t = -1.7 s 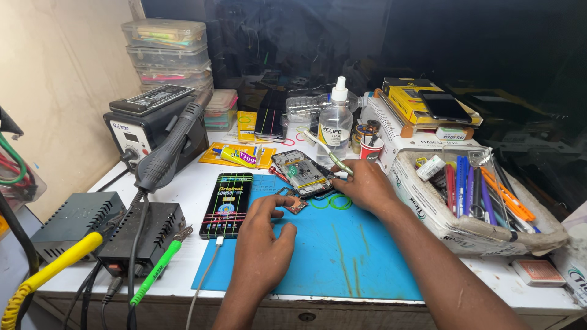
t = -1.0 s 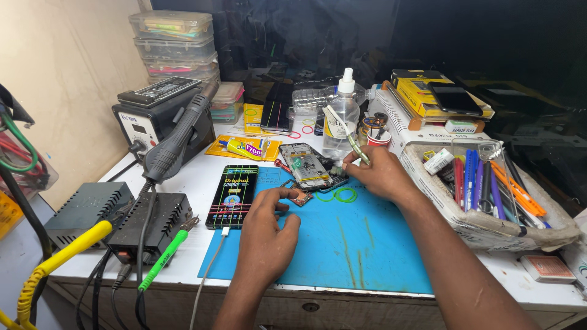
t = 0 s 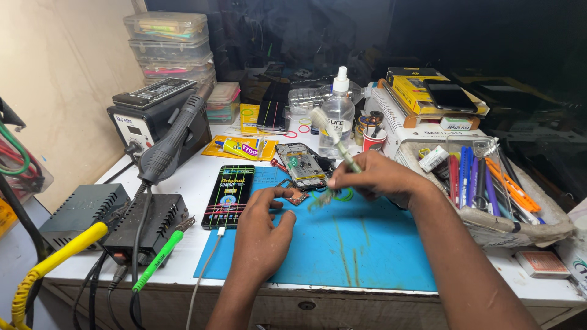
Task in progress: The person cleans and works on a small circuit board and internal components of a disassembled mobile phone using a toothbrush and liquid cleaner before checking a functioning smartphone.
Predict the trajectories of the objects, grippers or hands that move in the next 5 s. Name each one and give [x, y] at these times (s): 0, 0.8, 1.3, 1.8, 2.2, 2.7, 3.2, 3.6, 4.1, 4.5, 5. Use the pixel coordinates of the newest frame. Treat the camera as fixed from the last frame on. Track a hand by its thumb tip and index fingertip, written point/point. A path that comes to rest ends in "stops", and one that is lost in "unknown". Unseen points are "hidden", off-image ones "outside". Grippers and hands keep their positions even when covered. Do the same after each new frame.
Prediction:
white and green toothbrush: [338, 144] [373, 128] [383, 129] [368, 72] [371, 54] [379, 185] [372, 175] [384, 174] [371, 176] [381, 193] [364, 202]
small green circuit board: [322, 200] [335, 233] [334, 237] [334, 232] [330, 231] [302, 208] [320, 146] [332, 143] [331, 154] [320, 164] [302, 176]
clear spray bottle of cleaner: [337, 118] [337, 118] [337, 118] [335, 122] [340, 89] [375, 232] [379, 237] [379, 230] [374, 234] [372, 240] [365, 245]
left hand: [289, 213]/[290, 196] [312, 232]/[321, 225] [310, 239]/[316, 231] [311, 237]/[315, 226] [312, 235]/[311, 226] [291, 203]/[296, 201] [298, 139]/[312, 128] [316, 135]/[330, 118] [321, 140]/[340, 120] [298, 147]/[301, 144] [301, 141]/[313, 139]
right hand: [331, 185]/[339, 189] [372, 124]/[360, 109] [378, 121]/[373, 109] [334, 89]/[355, 69] [343, 54]/[358, 33] [350, 191]/[356, 134] [339, 184]/[343, 137] [344, 183]/[350, 139] [336, 190]/[342, 144] [337, 209]/[345, 158] [324, 218]/[326, 172]

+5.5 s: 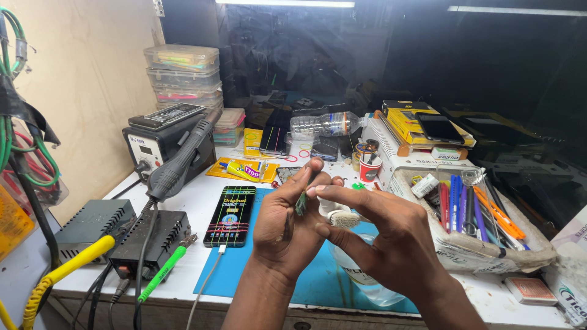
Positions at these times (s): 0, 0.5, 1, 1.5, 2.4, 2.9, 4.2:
white and green toothbrush: [356, 219] [388, 185] [345, 101] [355, 112] [339, 216] [338, 233] [343, 251]
small green circuit board: [302, 202] [294, 224] [326, 245] [327, 245] [319, 242] [319, 244] [312, 246]
clear spray bottle of cleaner: [360, 261] [363, 220] [336, 141] [336, 151] stops
left hand: [300, 168]/[318, 163] [281, 204]/[296, 205] [317, 241]/[316, 237] [316, 242]/[314, 239] [302, 249]/[297, 244] [301, 250]/[300, 243] [299, 250]/[295, 239]
right hand: [325, 234]/[325, 189] [354, 179]/[378, 139] [333, 105]/[356, 96] [333, 122]/[357, 106] [342, 218]/[333, 209] [338, 234]/[331, 227] [348, 265]/[335, 247]

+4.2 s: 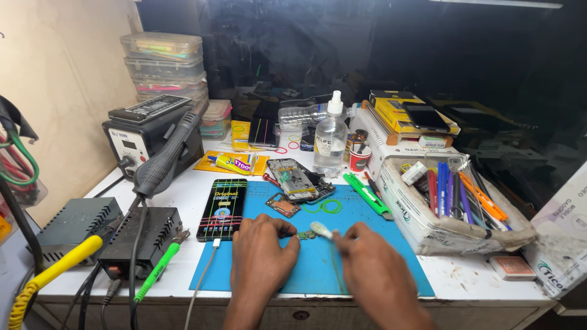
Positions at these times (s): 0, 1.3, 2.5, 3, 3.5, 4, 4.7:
white and green toothbrush: [338, 239] [332, 243] [349, 234] [351, 240] [356, 236] [352, 235] [327, 248]
small green circuit board: [307, 236] [305, 239] [322, 242] [320, 240] [321, 238] stops
left hand: [295, 240]/[290, 230] [288, 240]/[290, 235] [313, 253]/[309, 231] [306, 244]/[305, 233] [309, 246]/[303, 237] [311, 249]/[304, 241] [309, 249]/[294, 217]
right hand: [343, 253]/[330, 236] [335, 256]/[324, 240] [347, 241]/[339, 228] [352, 249]/[342, 233] [357, 254]/[345, 242] [354, 252]/[342, 236] [339, 259]/[327, 244]

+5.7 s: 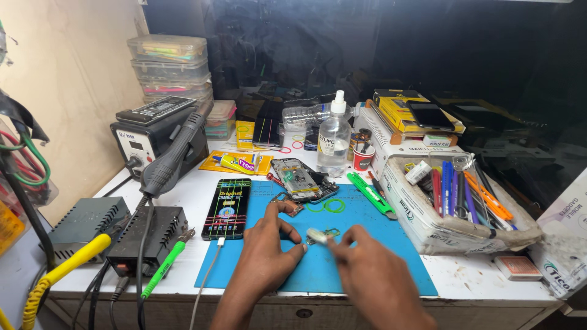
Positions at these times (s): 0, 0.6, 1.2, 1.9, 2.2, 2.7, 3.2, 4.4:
white and green toothbrush: [334, 244] [337, 238] [339, 234] [362, 226] [363, 230] [342, 242] [347, 237] [342, 213]
small green circuit board: [321, 237] [312, 238] [312, 238] [321, 237] [317, 246] [308, 243] [312, 243] [308, 229]
left hand: [301, 249]/[291, 207] [299, 242]/[286, 211] [291, 236]/[285, 218] [297, 247]/[305, 228] [310, 249]/[315, 231] [309, 249]/[300, 237] [309, 247]/[300, 238] [298, 229]/[291, 229]
right hand: [337, 261]/[325, 241] [338, 249]/[333, 238] [340, 246]/[334, 235] [359, 233]/[354, 214] [361, 237]/[356, 218] [350, 254]/[338, 237] [349, 248]/[338, 233] [343, 221]/[334, 205]

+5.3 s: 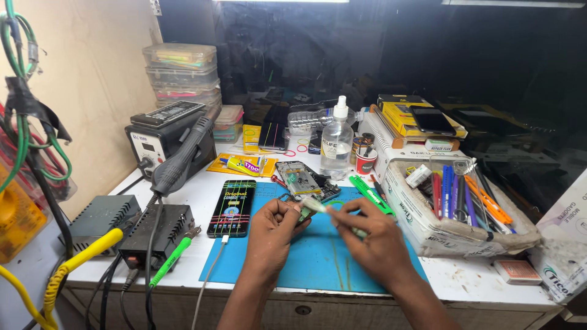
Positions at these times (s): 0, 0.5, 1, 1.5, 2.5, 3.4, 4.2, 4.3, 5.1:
white and green toothbrush: [337, 216] [330, 222] [344, 210] [345, 191] [330, 195] [330, 195] [346, 184] [358, 177] [313, 213]
small green circuit board: [305, 212] [302, 217] [308, 207] [311, 212] [312, 216] [313, 218] [312, 212] [305, 203] [293, 196]
left hand: [297, 206]/[297, 216] [296, 205]/[295, 217] [304, 215]/[298, 203] [306, 216]/[306, 206] [304, 215]/[306, 208] [307, 218]/[309, 211] [301, 213]/[303, 205] [292, 207]/[295, 202] [288, 207]/[294, 195]
right hand: [336, 228]/[326, 211] [336, 227]/[326, 211] [344, 215]/[341, 197] [322, 215]/[318, 205] [321, 220]/[316, 211] [321, 220]/[318, 215] [336, 191]/[326, 195] [357, 175]/[337, 186] [315, 217]/[317, 210]

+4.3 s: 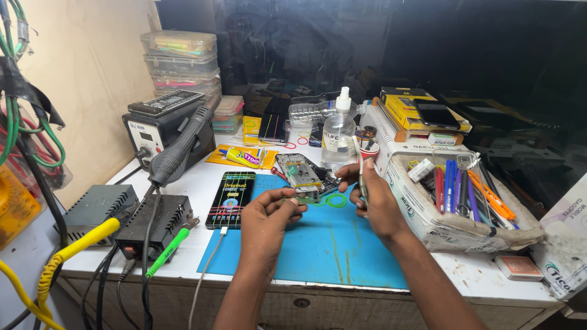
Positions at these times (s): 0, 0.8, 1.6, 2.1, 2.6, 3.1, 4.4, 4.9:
white and green toothbrush: [361, 170] [315, 206] [317, 206] [333, 188] [332, 190] [358, 142] [338, 87] [311, 160]
small green circuit board: [306, 195] [295, 188] [299, 191] [301, 197] [297, 195] [292, 191] stops
right hand: [361, 168]/[340, 179] [317, 210]/[319, 202] [320, 209]/[323, 202] [331, 192]/[334, 188] [332, 193]/[333, 189] [358, 144]/[356, 122] [332, 78]/[333, 92] [318, 163]/[289, 149]

